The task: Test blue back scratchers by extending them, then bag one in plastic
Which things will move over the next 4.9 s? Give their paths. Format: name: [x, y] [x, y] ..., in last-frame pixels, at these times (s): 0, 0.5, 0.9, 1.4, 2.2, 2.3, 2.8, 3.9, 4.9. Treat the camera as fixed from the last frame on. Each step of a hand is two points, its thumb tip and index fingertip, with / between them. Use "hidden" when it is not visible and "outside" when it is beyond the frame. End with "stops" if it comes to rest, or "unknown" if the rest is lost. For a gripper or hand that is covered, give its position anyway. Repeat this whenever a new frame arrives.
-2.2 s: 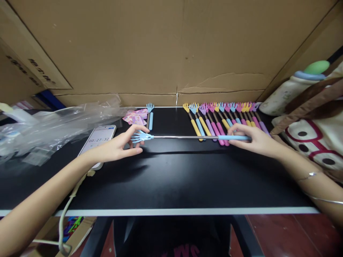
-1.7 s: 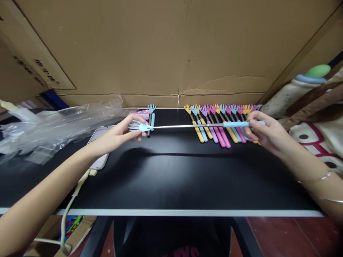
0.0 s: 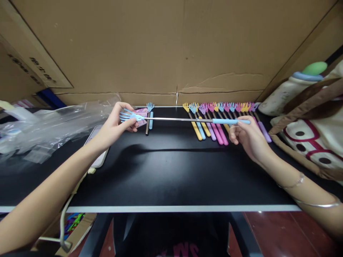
blue telescopic back scratcher: [185, 119] [185, 121] [182, 120] [181, 123] [183, 136] [184, 135] [184, 138] [191, 134] [191, 132]
left hand: [138, 119]/[132, 112] [140, 123]/[134, 113] [137, 120]/[130, 112] [138, 121]/[131, 113] [148, 136]/[142, 131] [148, 136]/[142, 133] [147, 135]/[141, 139] [156, 134]/[155, 128] [163, 132]/[162, 132]
right hand: [235, 122]/[239, 122] [234, 124]/[238, 123] [231, 128]/[233, 131] [228, 130]/[230, 138] [220, 142]/[221, 140] [220, 141]/[219, 139] [219, 141]/[213, 137] [215, 134]/[213, 131] [211, 133]/[201, 128]

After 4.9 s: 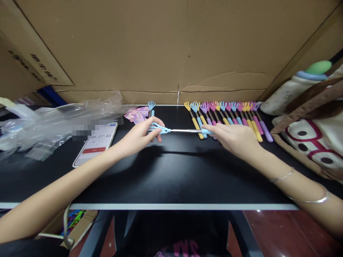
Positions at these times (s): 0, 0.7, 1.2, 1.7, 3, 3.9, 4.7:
blue telescopic back scratcher: [193, 131] [195, 136] [191, 136] [193, 130] [191, 115] [195, 121] [198, 129]
left hand: [165, 130]/[164, 131] [167, 141]/[167, 135] [176, 136]/[170, 133] [153, 129]/[144, 131] [90, 111]/[83, 116] [130, 121]/[125, 125] [159, 128]/[152, 132]
right hand: [213, 132]/[203, 127] [203, 138]/[206, 134] [188, 137]/[194, 137] [216, 128]/[227, 132] [273, 124]/[282, 122] [247, 124]/[249, 126] [216, 129]/[217, 133]

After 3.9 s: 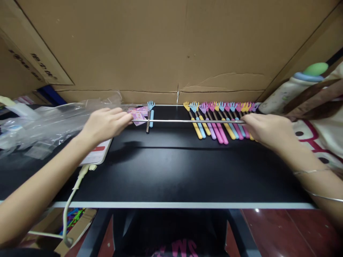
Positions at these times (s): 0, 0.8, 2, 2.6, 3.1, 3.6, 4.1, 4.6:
blue telescopic back scratcher: [194, 121] [196, 129] [196, 128] [193, 135] [193, 132] [194, 138] [199, 120] [198, 118]
left hand: [130, 121]/[124, 125] [158, 128]/[151, 132] [162, 128]/[154, 128] [174, 137]/[168, 134] [168, 133]/[162, 130] [175, 141]/[170, 137] [128, 119]/[124, 113] [109, 116]/[104, 110]
right hand: [246, 124]/[247, 126] [215, 130]/[215, 133] [212, 129]/[216, 128] [197, 136]/[203, 134] [201, 133]/[206, 131] [194, 138]/[198, 137] [256, 121]/[260, 119] [274, 121]/[278, 120]

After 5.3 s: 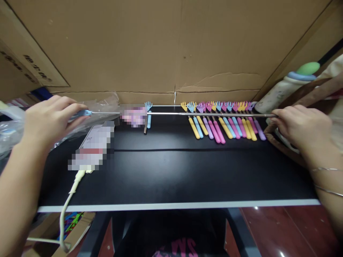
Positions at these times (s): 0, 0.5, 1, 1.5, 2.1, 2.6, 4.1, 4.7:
blue telescopic back scratcher: [189, 114] [188, 119] [189, 116] [190, 115] [191, 116] [192, 128] [190, 124] [190, 127]
left hand: [87, 113]/[83, 108] [93, 118]/[82, 119] [89, 116]/[93, 112] [91, 116]/[92, 111] [97, 117]/[101, 113] [144, 130]/[145, 128] [154, 125]/[153, 122] [152, 127]/[150, 128]
right hand: [270, 117]/[274, 115] [263, 122]/[266, 123] [269, 118]/[272, 117] [273, 118]/[272, 116] [264, 120]/[262, 120] [228, 128]/[227, 130] [222, 125]/[220, 126] [225, 120]/[229, 125]

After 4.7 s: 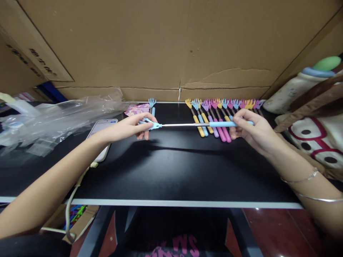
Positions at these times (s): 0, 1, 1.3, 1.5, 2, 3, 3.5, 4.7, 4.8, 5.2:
blue telescopic back scratcher: [196, 125] [193, 131] [191, 132] [190, 127] [194, 120] [191, 123] [197, 119] [200, 119] [200, 119] [193, 120]
left hand: [156, 123]/[154, 125] [168, 132]/[167, 132] [164, 129]/[164, 129] [155, 124]/[154, 126] [135, 121]/[135, 123] [98, 119]/[98, 122] [119, 123]/[117, 121] [102, 119]/[108, 119] [102, 119]/[107, 119] [97, 117]/[98, 117]
right hand: [233, 118]/[237, 123] [213, 130]/[216, 131] [214, 134]/[209, 133] [223, 130]/[218, 132] [252, 125]/[249, 127] [281, 127]/[277, 127] unknown

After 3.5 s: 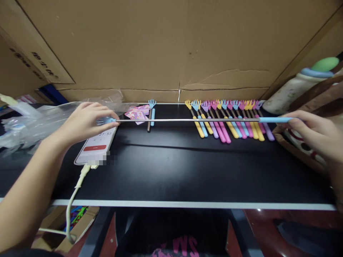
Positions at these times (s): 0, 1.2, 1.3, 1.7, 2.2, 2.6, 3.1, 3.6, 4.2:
blue telescopic back scratcher: [196, 120] [199, 120] [200, 120] [192, 120] [193, 124] [188, 115] [186, 116] [188, 124] [189, 128]
left hand: [119, 124]/[117, 123] [102, 120]/[108, 120] [102, 120]/[107, 120] [98, 118]/[98, 118] [83, 118]/[83, 115] [80, 106]/[73, 101] [106, 112]/[102, 106] [141, 120]/[140, 112] [144, 130]/[143, 127]

